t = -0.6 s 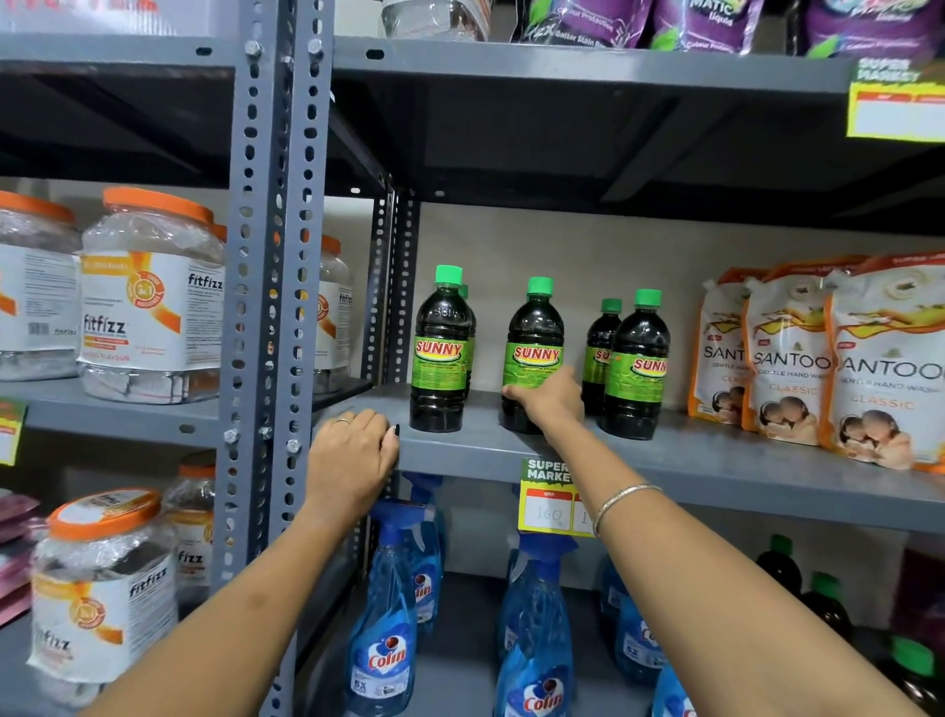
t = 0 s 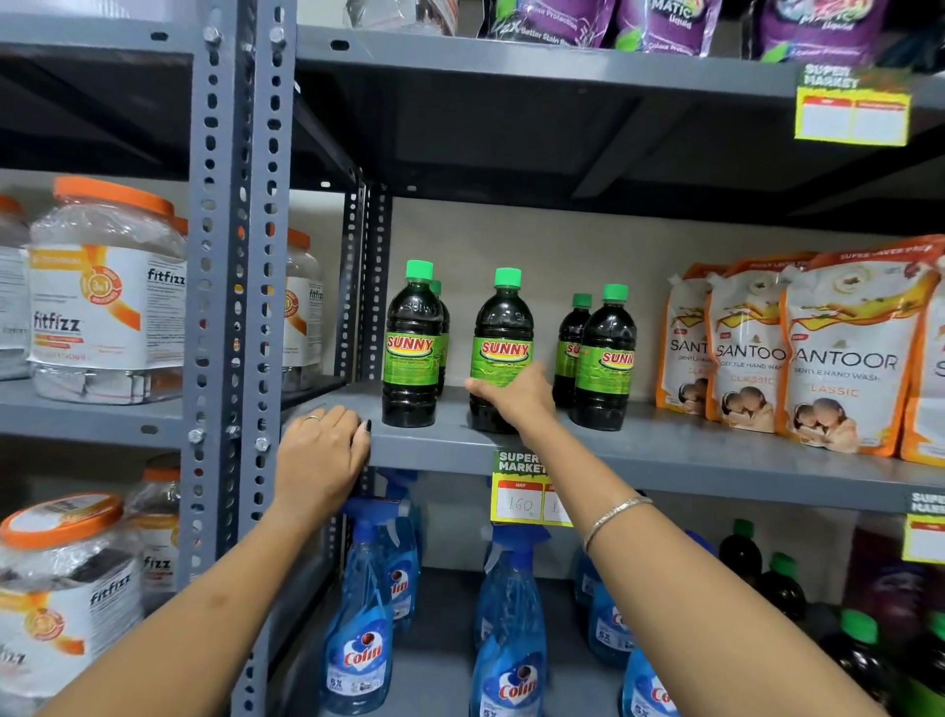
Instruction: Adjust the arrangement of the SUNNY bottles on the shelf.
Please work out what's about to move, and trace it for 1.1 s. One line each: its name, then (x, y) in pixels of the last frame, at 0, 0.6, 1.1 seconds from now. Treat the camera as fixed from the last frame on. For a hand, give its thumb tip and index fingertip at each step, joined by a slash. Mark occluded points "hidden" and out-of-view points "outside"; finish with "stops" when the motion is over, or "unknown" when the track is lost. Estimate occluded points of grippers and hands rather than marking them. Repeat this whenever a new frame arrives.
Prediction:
right hand: (464, 373)/(522, 371) (563, 384)/(616, 383) (579, 392)/(632, 384)

